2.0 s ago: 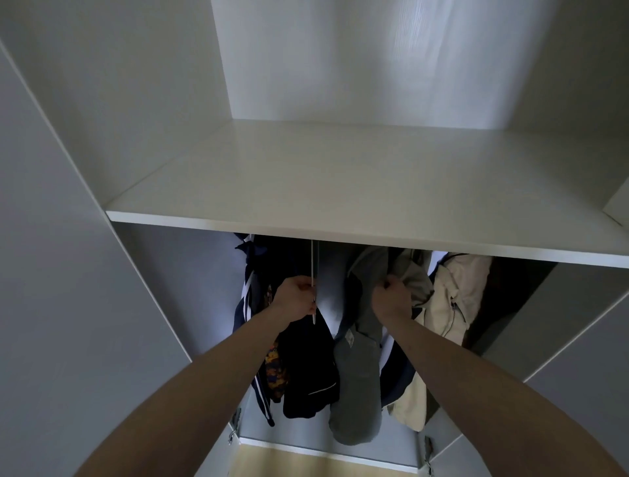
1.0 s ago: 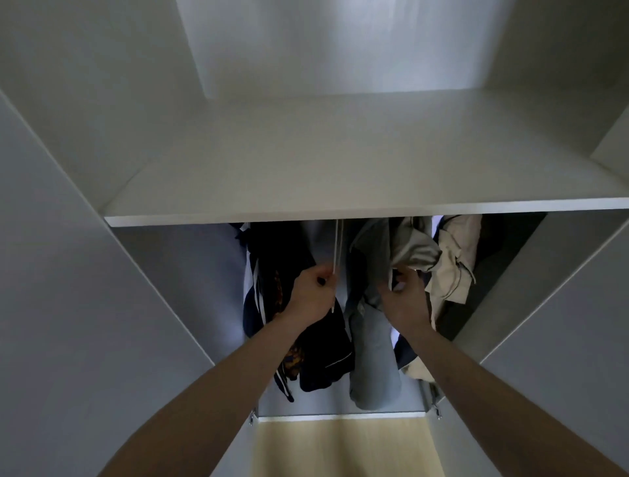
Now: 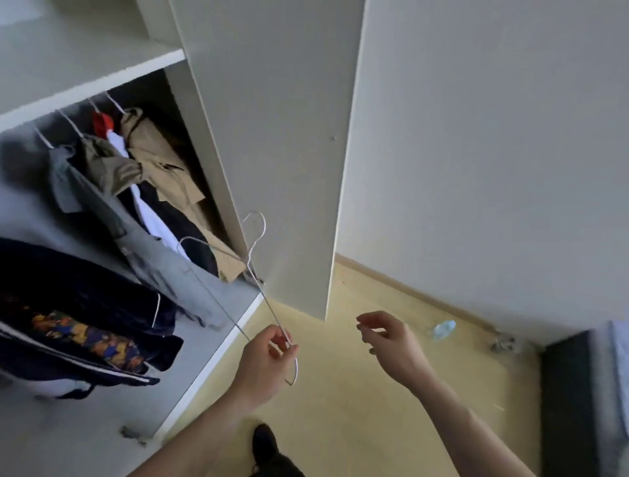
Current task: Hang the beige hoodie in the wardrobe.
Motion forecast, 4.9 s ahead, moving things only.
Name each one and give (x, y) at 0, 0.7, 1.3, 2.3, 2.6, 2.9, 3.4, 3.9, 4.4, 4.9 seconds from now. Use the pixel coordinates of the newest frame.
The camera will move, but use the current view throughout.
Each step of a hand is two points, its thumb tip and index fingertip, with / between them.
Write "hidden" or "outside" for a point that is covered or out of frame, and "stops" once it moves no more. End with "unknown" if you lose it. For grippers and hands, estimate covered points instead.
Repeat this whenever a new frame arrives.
white wire hanger: (246, 290) outside outside outside outside outside outside outside outside outside
left hand: (294, 349)/(289, 350) outside outside outside outside outside outside outside outside outside
right hand: (364, 327)/(356, 322) outside outside outside outside outside outside outside outside outside

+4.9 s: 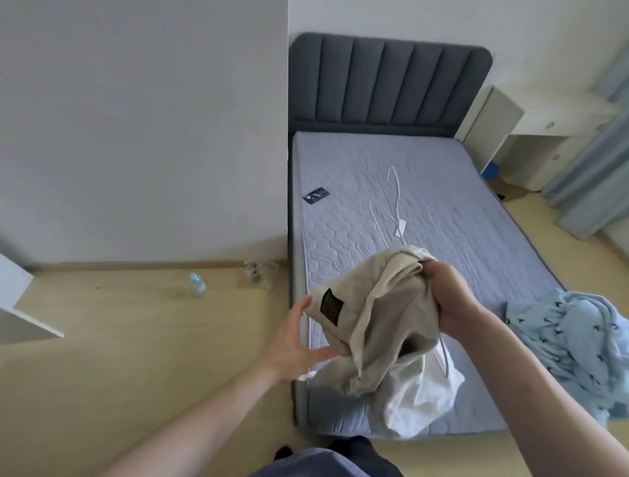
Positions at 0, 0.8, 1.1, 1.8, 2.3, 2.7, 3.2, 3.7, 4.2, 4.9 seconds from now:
white wire hanger: (398, 236) (425, 220) (429, 230) (403, 299) (429, 179) (446, 171) (370, 225) (359, 237) (488, 360) (390, 219)
beige hoodie with RUN lettering: (388, 334) (376, 317) (379, 324) (350, 332) (356, 276) (352, 283) (328, 326) (358, 351) (382, 337) (331, 317)
left hand: (342, 348)/(315, 300) (367, 338)/(353, 333) (372, 335)/(364, 353) (382, 228)/(403, 234) (293, 176)/(293, 189) (307, 200)/(312, 209) (370, 248)/(378, 256) (321, 338)/(308, 319) (312, 226)/(313, 241) (315, 228)/(298, 221)
right hand: (413, 270)/(395, 269) (414, 250)/(395, 232) (414, 234)/(413, 231) (346, 313)/(374, 309) (439, 235)/(453, 243) (455, 222)/(453, 228) (387, 286)/(372, 265) (397, 283)/(369, 256) (475, 306)/(467, 288) (378, 243)/(401, 250)

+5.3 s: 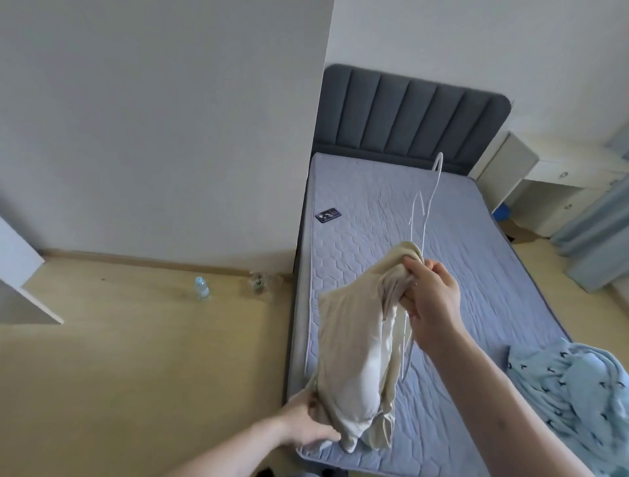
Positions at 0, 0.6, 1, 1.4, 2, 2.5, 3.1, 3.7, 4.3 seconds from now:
white wire hanger: (419, 236) (497, 302) (437, 243) (439, 217) (511, 226) (480, 258) (392, 263) (421, 212) (432, 143)
beige hoodie with RUN lettering: (359, 344) (363, 325) (380, 333) (387, 339) (395, 322) (312, 301) (240, 292) (287, 298) (338, 316)
left hand: (347, 445)/(324, 394) (295, 235)/(302, 237) (400, 221)/(395, 225) (358, 306)/(331, 266) (316, 234)/(317, 247) (334, 168)/(328, 176) (258, 169)/(257, 182) (325, 157)/(300, 167) (329, 295)/(320, 301)
right hand: (407, 261)/(427, 275) (476, 310)/(489, 317) (398, 262)/(433, 230) (427, 243)/(440, 221) (492, 246)/(511, 236) (503, 262)/(494, 258) (428, 259)/(424, 274) (399, 240)/(406, 232) (380, 177)/(391, 204)

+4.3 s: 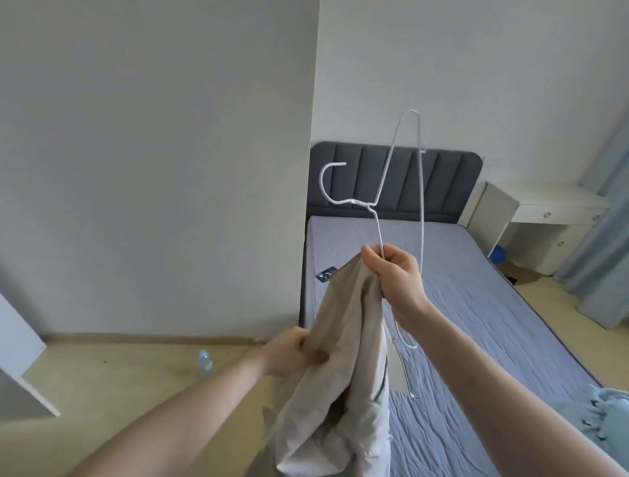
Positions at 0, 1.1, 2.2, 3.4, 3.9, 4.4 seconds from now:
white wire hanger: (398, 216) (457, 281) (422, 245) (421, 291) (463, 275) (471, 266)
beige hoodie with RUN lettering: (339, 379) (339, 348) (388, 350) (401, 329) (437, 285) (440, 301)
left hand: (331, 358)/(323, 365) (306, 265)/(296, 276) (314, 304)/(315, 313) (369, 217)/(368, 217) (476, 307)/(467, 286) (430, 227)/(409, 231)
right hand: (360, 247)/(373, 269) (432, 285)/(446, 284) (419, 276)/(445, 277) (435, 289)/(443, 306) (467, 265)/(476, 294) (479, 263)/(473, 285)

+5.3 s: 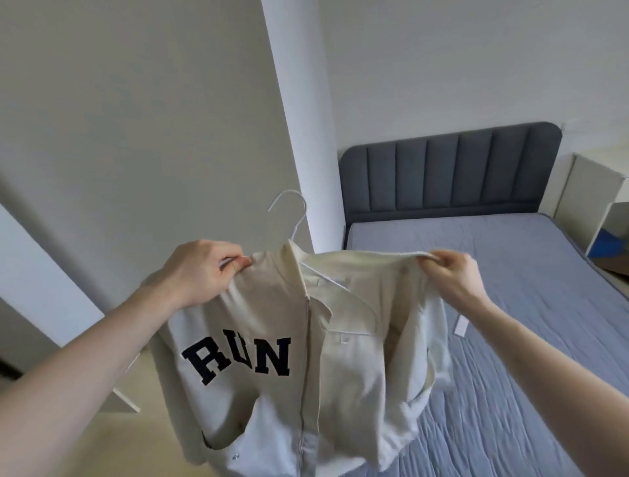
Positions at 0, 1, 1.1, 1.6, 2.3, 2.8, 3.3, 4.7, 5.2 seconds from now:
white wire hanger: (305, 275) (198, 224) (171, 237) outside outside outside outside outside outside
beige hoodie with RUN lettering: (305, 354) (218, 328) (185, 338) outside outside outside outside outside outside
left hand: (247, 258)/(222, 269) (145, 249)/(138, 266) (111, 260)/(108, 277) outside outside outside outside outside outside
right hand: (421, 258)/(427, 275) (271, 285)/(267, 287) (251, 264)/(246, 256) (43, 322)/(58, 334) outside outside outside outside outside

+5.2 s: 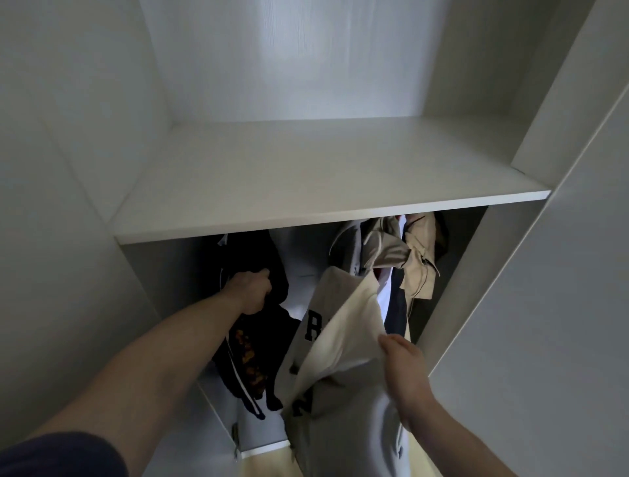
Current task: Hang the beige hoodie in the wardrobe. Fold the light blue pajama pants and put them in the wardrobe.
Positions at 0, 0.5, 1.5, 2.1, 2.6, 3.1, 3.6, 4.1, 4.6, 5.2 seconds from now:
white wire hanger: (354, 261) (312, 251) (290, 251) hidden hidden hidden hidden hidden hidden hidden
beige hoodie with RUN lettering: (339, 374) (318, 371) (259, 373) (299, 347) (306, 339) (293, 348) (305, 343) (319, 339) (319, 339) hidden
bunch of dark jackets: (251, 320) (251, 325) (233, 277) (234, 329) (242, 326) (237, 321) (247, 308) (247, 308) hidden hidden
left hand: (257, 296)/(258, 298) (252, 303)/(256, 296) (233, 302)/(236, 293) (238, 302)/(241, 298) (255, 298)/(253, 296) (255, 301)/(263, 294) (271, 311)/(280, 294) (334, 359)/(346, 341) (486, 460)/(514, 459) unknown
right hand: (379, 339)/(365, 350) (325, 318)/(330, 328) (281, 313)/(273, 313) (300, 251)/(295, 254) (302, 242)/(305, 249) (291, 255)/(293, 273) (313, 295)/(313, 286) (390, 353)/(387, 334) outside unknown

